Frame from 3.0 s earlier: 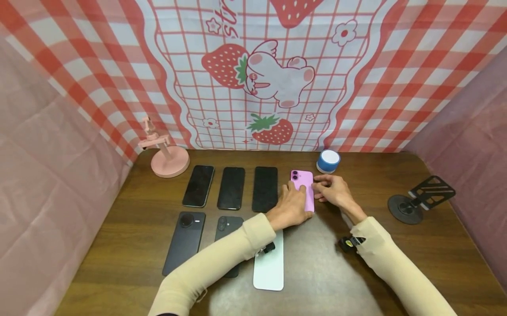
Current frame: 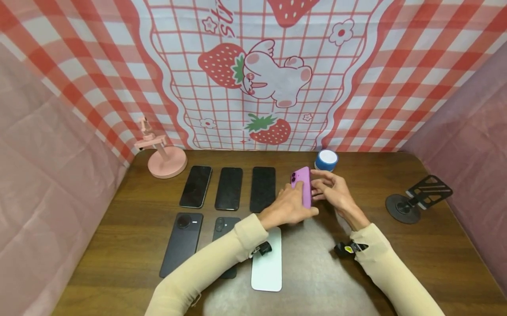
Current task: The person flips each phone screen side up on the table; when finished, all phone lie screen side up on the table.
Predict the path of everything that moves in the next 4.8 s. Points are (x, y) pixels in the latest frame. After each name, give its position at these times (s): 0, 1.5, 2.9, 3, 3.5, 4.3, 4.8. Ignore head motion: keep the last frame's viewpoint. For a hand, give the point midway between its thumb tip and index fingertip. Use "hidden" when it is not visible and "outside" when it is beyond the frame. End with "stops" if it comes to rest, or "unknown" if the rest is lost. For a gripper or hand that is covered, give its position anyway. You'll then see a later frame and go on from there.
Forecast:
left hand: (309, 195) (291, 185) (288, 191) (288, 190) (289, 192) (285, 191) (247, 202)
right hand: (312, 177) (301, 185) (304, 185) (304, 185) (304, 187) (298, 189) (264, 200)

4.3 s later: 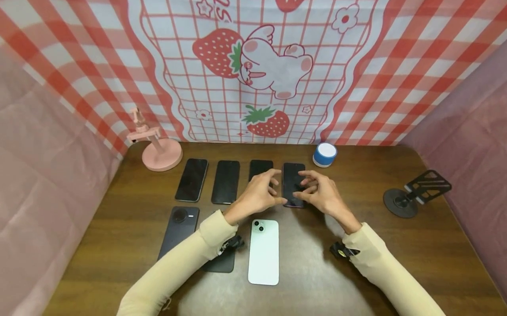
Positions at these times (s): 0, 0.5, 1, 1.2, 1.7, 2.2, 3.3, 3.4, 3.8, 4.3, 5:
left hand: (283, 186) (244, 197) (206, 209) (196, 215) (187, 231) (188, 234) (187, 234) (187, 233) (186, 233) (183, 231) (177, 231)
right hand: (296, 184) (262, 196) (225, 204) (215, 206) (197, 207) (194, 209) (192, 212) (193, 212) (195, 210) (193, 210) (187, 210)

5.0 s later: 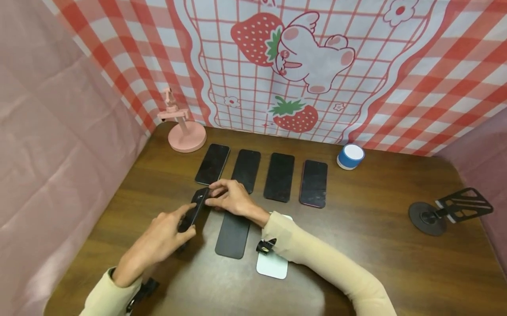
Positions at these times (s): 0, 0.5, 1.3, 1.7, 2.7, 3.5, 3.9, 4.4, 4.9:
left hand: (196, 215) (190, 215) (182, 210) (180, 209) (185, 215) (185, 215) (184, 215) (187, 210) (215, 216)
right hand: (207, 195) (200, 198) (204, 197) (205, 198) (205, 199) (206, 200) (216, 195) (240, 190) (253, 195)

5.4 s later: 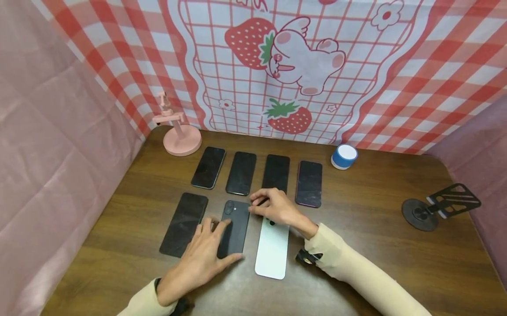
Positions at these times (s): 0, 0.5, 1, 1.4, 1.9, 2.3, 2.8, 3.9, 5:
left hand: (236, 236) (242, 243) (243, 240) (243, 239) (241, 237) (241, 235) (238, 234) (229, 230) (218, 229)

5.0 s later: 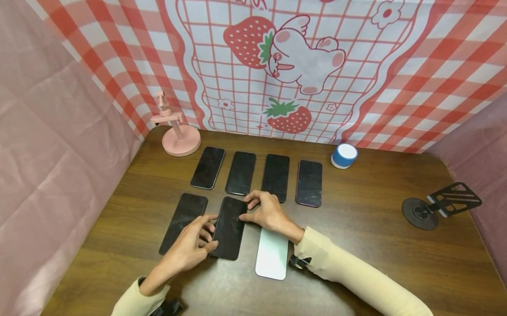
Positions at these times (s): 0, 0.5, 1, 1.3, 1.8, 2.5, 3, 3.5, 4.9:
left hand: (218, 229) (218, 231) (220, 230) (218, 230) (222, 231) (253, 237) (274, 247) (284, 255) (284, 254)
right hand: (242, 209) (242, 210) (242, 210) (240, 211) (243, 211) (267, 213) (284, 214) (288, 215) (286, 220)

